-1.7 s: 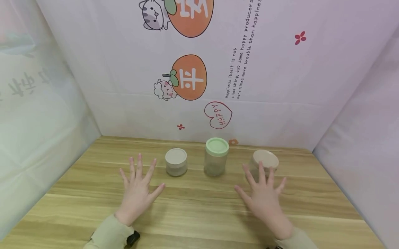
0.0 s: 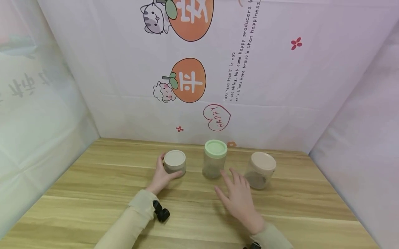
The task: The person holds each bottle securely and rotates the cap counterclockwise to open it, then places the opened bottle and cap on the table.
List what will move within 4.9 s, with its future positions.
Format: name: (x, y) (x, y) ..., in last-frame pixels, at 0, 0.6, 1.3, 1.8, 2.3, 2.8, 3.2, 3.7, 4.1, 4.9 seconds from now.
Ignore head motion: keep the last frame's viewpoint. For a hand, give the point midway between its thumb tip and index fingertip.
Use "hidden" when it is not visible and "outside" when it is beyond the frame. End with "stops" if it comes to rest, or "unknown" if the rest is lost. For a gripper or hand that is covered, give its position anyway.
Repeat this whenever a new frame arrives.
short clear jar: (175, 167) (175, 167) (175, 170) (177, 175) (178, 179) (181, 184) (183, 185) (185, 186) (186, 187) (189, 189)
off-white screw lid: (175, 158) (174, 158) (174, 161) (176, 167) (177, 170) (181, 175) (184, 177) (187, 179) (191, 182) (195, 184)
left hand: (177, 162) (177, 160) (177, 163) (177, 167) (178, 170) (182, 174) (184, 177) (188, 179) (191, 180) (194, 183)
right hand: (222, 179) (212, 178) (203, 177) (197, 178) (195, 178) (192, 179) (192, 179) (190, 179) (190, 181) (192, 182)

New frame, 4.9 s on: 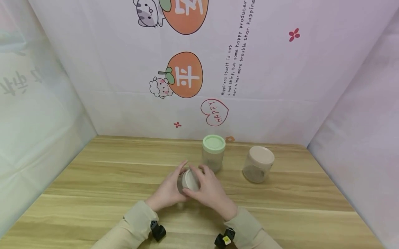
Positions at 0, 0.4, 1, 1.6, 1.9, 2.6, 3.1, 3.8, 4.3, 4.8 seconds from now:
off-white screw lid: (193, 181) (194, 181) (196, 182) (196, 182) (196, 182) (195, 185) (196, 187) stops
left hand: (193, 179) (195, 181) (199, 185) (200, 186) (199, 185) (198, 188) stops
right hand: (190, 178) (193, 180) (195, 181) (195, 182) (195, 182) (194, 186) (194, 188) (197, 194) (201, 178) (198, 181)

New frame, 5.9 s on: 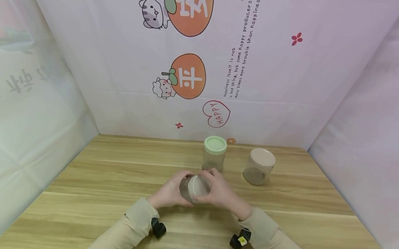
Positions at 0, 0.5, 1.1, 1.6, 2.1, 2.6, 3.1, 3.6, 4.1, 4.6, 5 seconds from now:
right hand: (199, 187) (200, 191) (201, 194) (201, 195) (203, 180) (201, 181) (198, 184) (199, 186) (199, 189) (200, 191) (202, 190)

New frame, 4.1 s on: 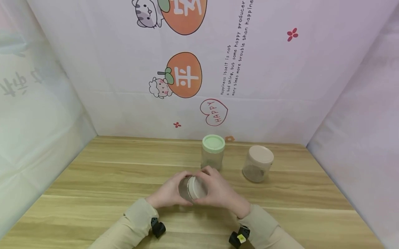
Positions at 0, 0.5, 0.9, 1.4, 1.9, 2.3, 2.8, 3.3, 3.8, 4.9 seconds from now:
short clear jar: (190, 189) (189, 189) (189, 188) (190, 188) (190, 187) (191, 187) (188, 188) (169, 180) (150, 176) (135, 177)
off-white screw lid: (199, 188) (199, 188) (201, 187) (205, 185) (208, 185) (212, 184) (213, 184) (207, 190) (194, 195) (173, 194)
left hand: (198, 190) (198, 189) (197, 189) (196, 188) (195, 187) (194, 186) (192, 188) (172, 180) (154, 175) (138, 176)
right hand: (197, 188) (198, 190) (200, 190) (203, 186) (206, 185) (210, 184) (215, 188) (208, 195) (194, 201) (174, 196)

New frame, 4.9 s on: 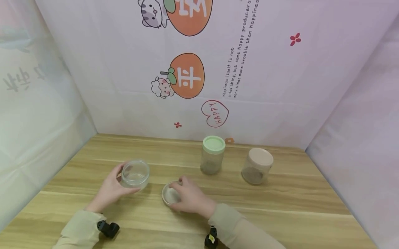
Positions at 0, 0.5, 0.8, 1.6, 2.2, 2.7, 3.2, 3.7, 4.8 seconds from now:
short clear jar: (135, 176) (134, 176) (133, 175) (136, 172) (143, 167) (149, 163) (155, 160) (159, 159) (167, 158)
left hand: (138, 175) (138, 175) (136, 175) (139, 172) (147, 167) (152, 161) (158, 158) (162, 158) (169, 157)
right hand: (174, 196) (168, 194) (166, 194) unknown

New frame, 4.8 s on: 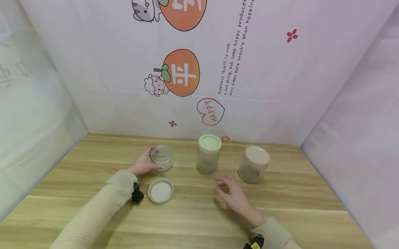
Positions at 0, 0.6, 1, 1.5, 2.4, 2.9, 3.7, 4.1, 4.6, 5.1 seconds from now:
left hand: (164, 157) (163, 157) (160, 157) (157, 159) (162, 170) (163, 169) (167, 170) (173, 169) (184, 165) (185, 164)
right hand: (218, 184) (217, 185) (219, 183) (221, 180) (222, 172) (219, 161) (215, 156) (213, 155) (213, 156) (213, 159)

